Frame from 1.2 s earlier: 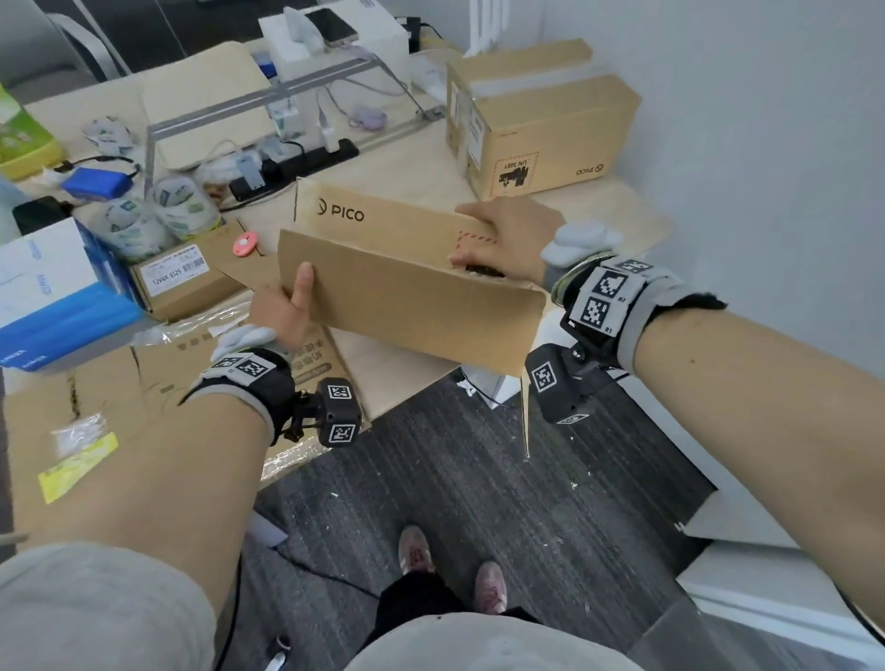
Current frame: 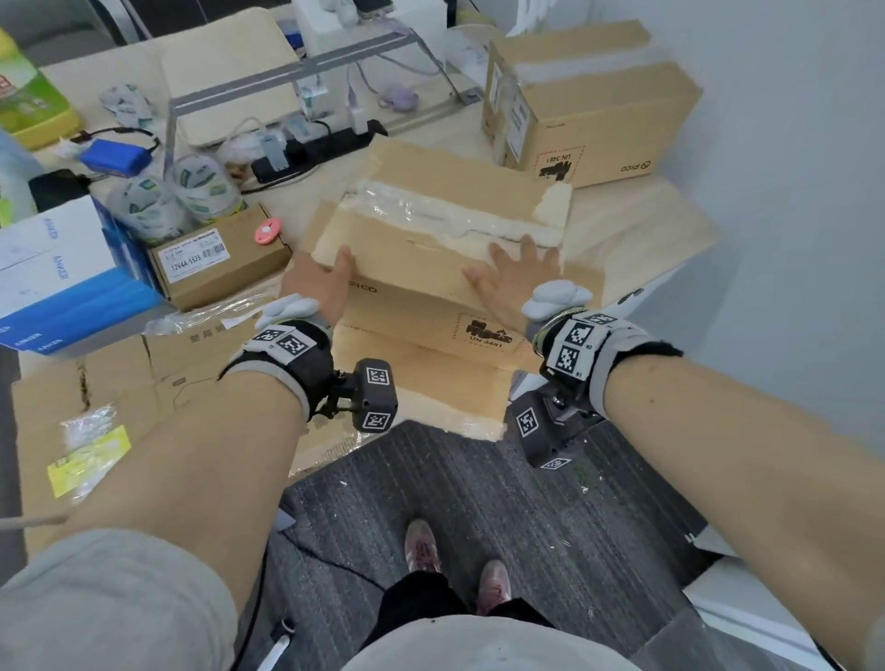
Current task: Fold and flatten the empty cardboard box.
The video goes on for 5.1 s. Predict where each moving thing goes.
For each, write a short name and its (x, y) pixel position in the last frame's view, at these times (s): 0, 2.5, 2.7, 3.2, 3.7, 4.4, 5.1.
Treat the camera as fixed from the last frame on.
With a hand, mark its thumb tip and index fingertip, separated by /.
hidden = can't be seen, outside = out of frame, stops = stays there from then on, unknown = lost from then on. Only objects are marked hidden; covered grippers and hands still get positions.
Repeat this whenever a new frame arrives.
open brown PICO cardboard box: (436, 263) (440, 267) (446, 265) (458, 265) (458, 265) (461, 252) (456, 250)
small pink box cutter: (268, 231) hidden (272, 212) (365, 157) (435, 154) (433, 148) (404, 154)
right hand: (468, 269)/(498, 243) (367, 203)/(372, 171) (366, 204)/(371, 171) (384, 148)/(381, 127) (433, 159)/(428, 157) (432, 152)/(437, 161) (401, 162)/(410, 157)

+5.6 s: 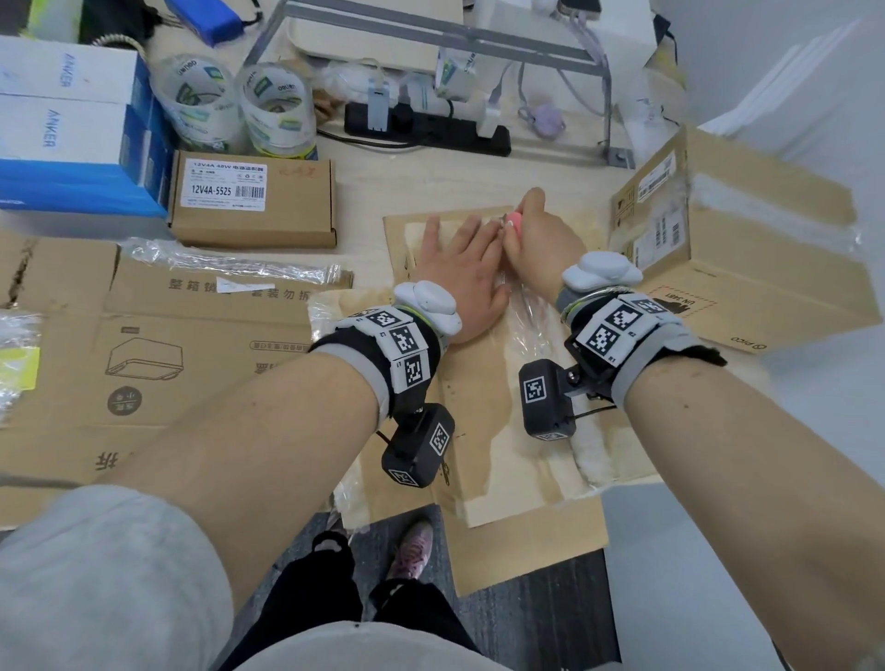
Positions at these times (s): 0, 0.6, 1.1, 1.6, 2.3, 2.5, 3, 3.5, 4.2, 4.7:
small pink box cutter: (514, 221) (510, 230) (512, 243) (514, 263) (524, 280) (528, 286) (546, 229) (517, 220) (511, 223) (511, 238)
left hand: (507, 278)/(500, 226) (504, 276)/(496, 232) (499, 273)/(493, 233) (500, 277)/(493, 234) (505, 281)/(495, 229) (507, 281)/(495, 228) (506, 279)/(498, 231) (507, 277)/(498, 228) (499, 269)/(503, 227) (502, 260)/(504, 232)
right hand: (507, 219)/(521, 217) (507, 235)/(522, 227) (515, 251)/(526, 234) (517, 266)/(529, 248) (521, 289)/(533, 273) (526, 292)/(537, 281) (538, 221)/(549, 221) (510, 215)/(524, 216) (510, 225)/(524, 217) (519, 233)/(524, 248)

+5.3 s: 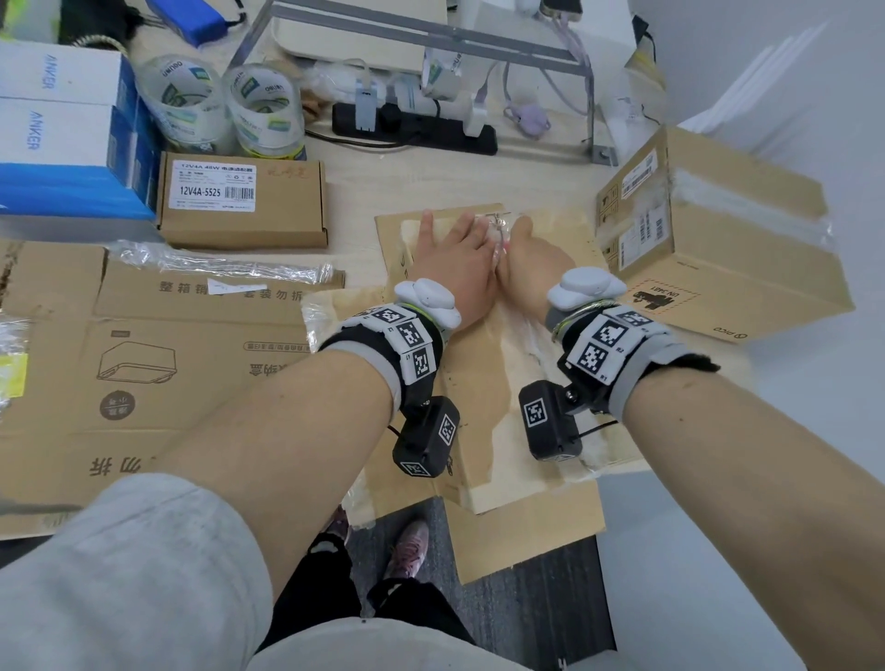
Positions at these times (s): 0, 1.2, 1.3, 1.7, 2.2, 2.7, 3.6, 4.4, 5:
small pink box cutter: (503, 246) (524, 229) (516, 217) (503, 214) (504, 234) (509, 248) (524, 268) (523, 285) (527, 295)
left hand: (490, 258)/(493, 233) (489, 265)/(491, 233) (490, 263)/(490, 232) (491, 267)/(493, 226) (489, 262)/(490, 231) (492, 262)/(490, 230) (508, 301)/(495, 252) stops
right hand: (508, 241)/(517, 239) (517, 221)/(531, 224) (510, 209)/(522, 212) (502, 215)/(513, 209) (507, 236)/(516, 225) (510, 254)/(517, 242) (517, 266)/(531, 264) (527, 291)/(534, 279) (527, 303)/(539, 293)

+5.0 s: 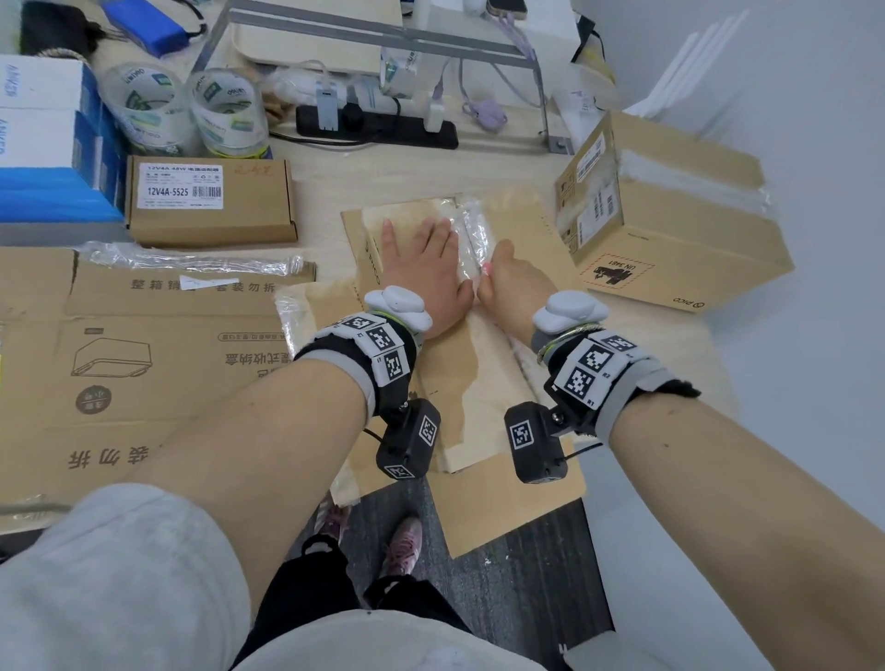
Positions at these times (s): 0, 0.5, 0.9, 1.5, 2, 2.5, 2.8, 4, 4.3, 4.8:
small pink box cutter: (487, 268) (492, 272) (491, 285) (495, 291) (513, 273) (489, 257) (485, 266) (497, 288) (499, 297) (502, 305)
left hand: (468, 277)/(451, 229) (477, 303)/(464, 259) (476, 305)/(461, 262) (478, 307)/(463, 261) (476, 308)/(461, 261) (476, 304)/(462, 270) (472, 307)/(459, 286) (480, 324)/(466, 313) (478, 325)/(467, 308) (478, 323)/(467, 299)
right hand: (487, 275)/(498, 266) (490, 276)/(501, 269) (493, 292)/(501, 273) (501, 298)/(506, 283) (502, 270)/(512, 268) (481, 260)/(494, 252) (480, 269)/(494, 258) (496, 294)/(506, 285) (499, 300)/(510, 290) (500, 308)/(511, 299)

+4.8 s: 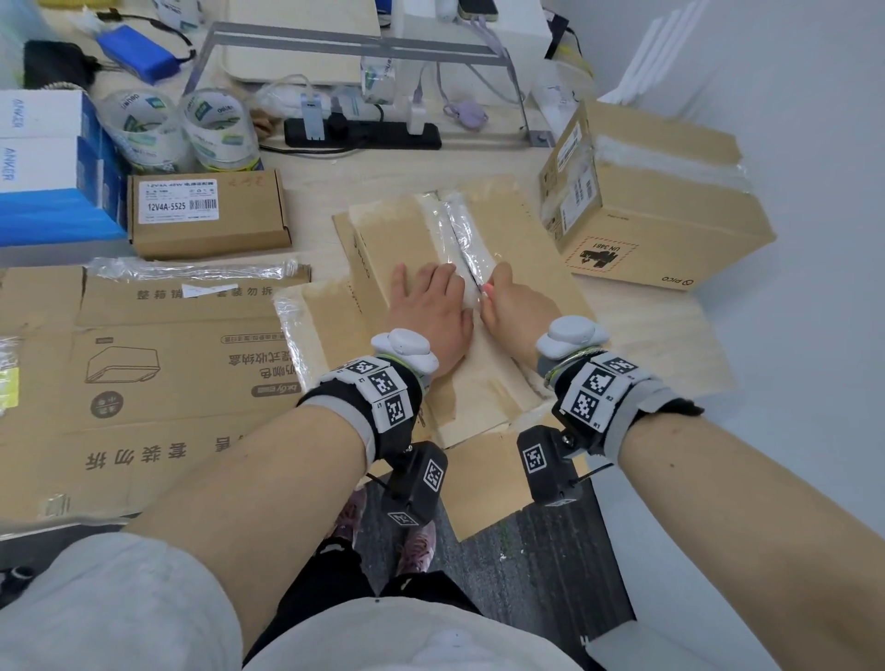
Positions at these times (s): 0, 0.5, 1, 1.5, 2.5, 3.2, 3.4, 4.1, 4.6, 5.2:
small pink box cutter: (487, 289) (491, 300) (494, 303) (497, 307) (503, 324) (513, 339) (524, 320) (488, 299) (493, 309) (505, 326)
left hand: (464, 308)/(453, 286) (478, 318)/(476, 289) (476, 330)/(468, 308) (485, 343)/(473, 308) stops
right hand: (484, 292)/(496, 283) (492, 305)/(502, 298) (493, 305)/(501, 295) (500, 314)/(509, 297) (512, 327)/(520, 312) (518, 344)/(526, 331) (517, 319)/(528, 316) (497, 306)/(501, 286) (499, 315)/(505, 292) (512, 330)/(520, 315)

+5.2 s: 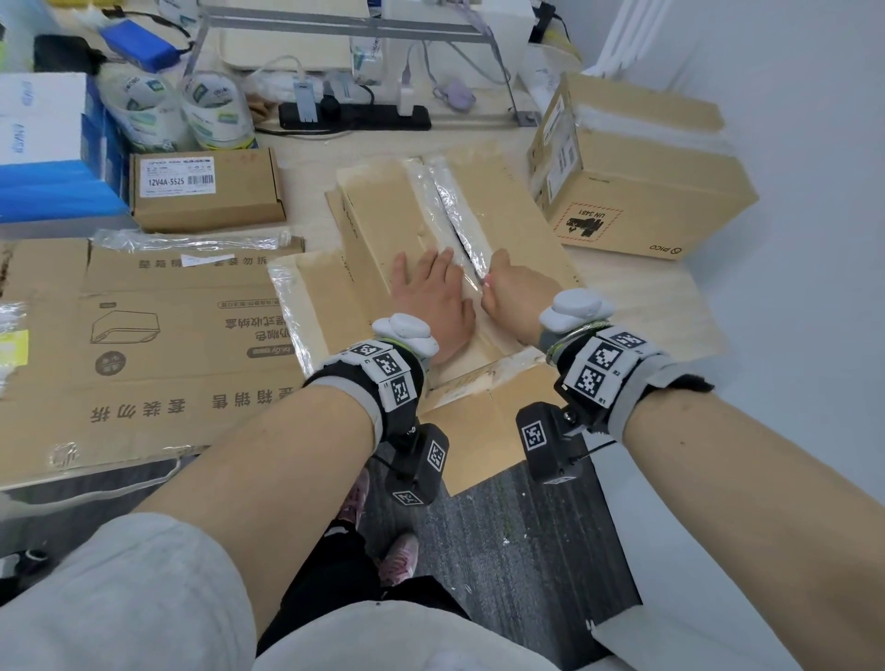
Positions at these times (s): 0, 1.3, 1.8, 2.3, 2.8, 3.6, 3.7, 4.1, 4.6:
small pink box cutter: (487, 279) (493, 293) (502, 303) (520, 300) (493, 289) (496, 299) (495, 300) (501, 306) (510, 319)
left hand: (467, 296)/(454, 264) (482, 315)/(469, 279) (480, 316)/(468, 277) (481, 314)/(469, 275) (481, 313)/(470, 278) (484, 317)/(476, 283) (487, 325)/(478, 289) stops
right hand: (493, 282)/(501, 269) (502, 295)/(505, 281) (501, 308)/(512, 296) (507, 297)/(519, 296) (495, 291)/(502, 279) (498, 305)/(505, 293) (499, 307)/(507, 293) (504, 313)/(511, 297) (515, 324)/(520, 315)

